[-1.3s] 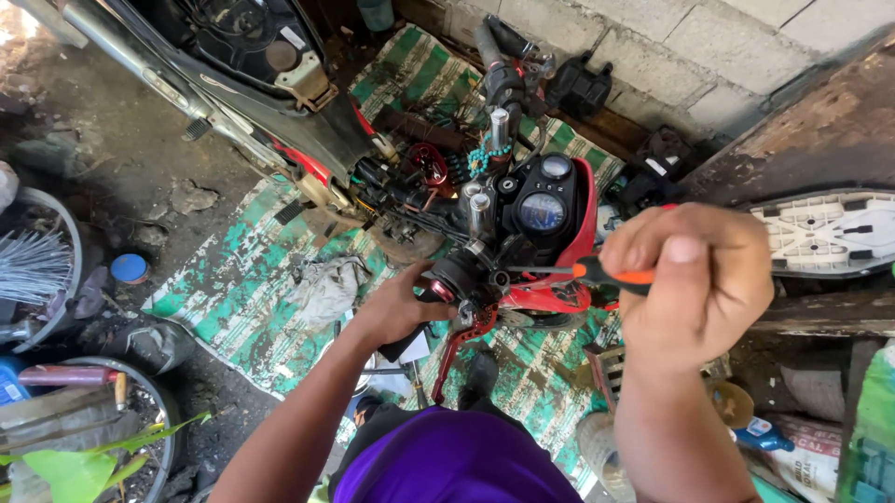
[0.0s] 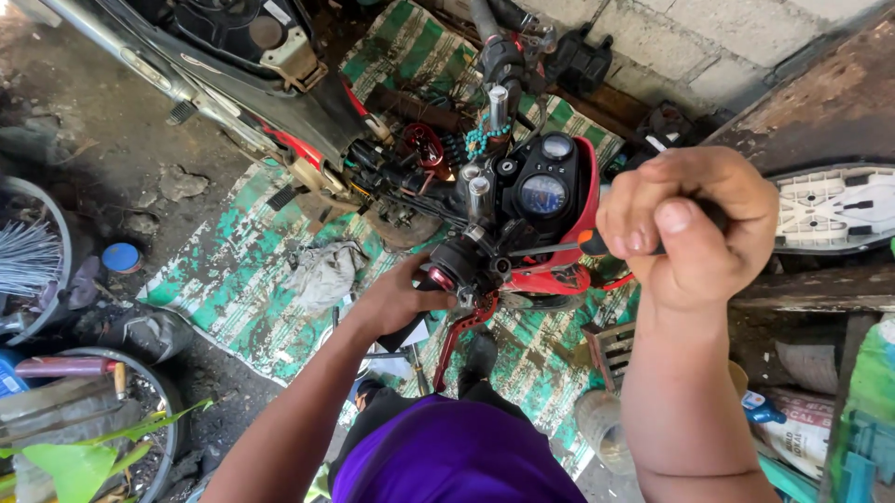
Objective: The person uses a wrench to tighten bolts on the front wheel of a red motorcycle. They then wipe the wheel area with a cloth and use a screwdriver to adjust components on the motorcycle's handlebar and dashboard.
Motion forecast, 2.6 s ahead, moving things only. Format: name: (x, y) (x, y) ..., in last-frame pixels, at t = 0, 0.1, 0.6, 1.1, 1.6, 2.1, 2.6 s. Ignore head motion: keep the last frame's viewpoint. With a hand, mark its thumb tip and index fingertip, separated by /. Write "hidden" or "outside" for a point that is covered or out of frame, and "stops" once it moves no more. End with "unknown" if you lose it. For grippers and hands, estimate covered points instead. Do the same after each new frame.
black and orange screwdriver: (593, 242) (596, 242) (701, 202) (659, 184) (645, 184) (641, 172) (657, 199)
left hand: (448, 302)/(437, 255) (449, 301)/(434, 253) (439, 285)/(451, 291) (424, 285)/(457, 299) stops
right hand: (669, 208)/(660, 174) (684, 199)/(676, 172) (876, 131)/(834, 169) (770, 108)/(769, 105) (753, 111)/(750, 107) (745, 96)/(739, 93) (774, 138)/(757, 140)

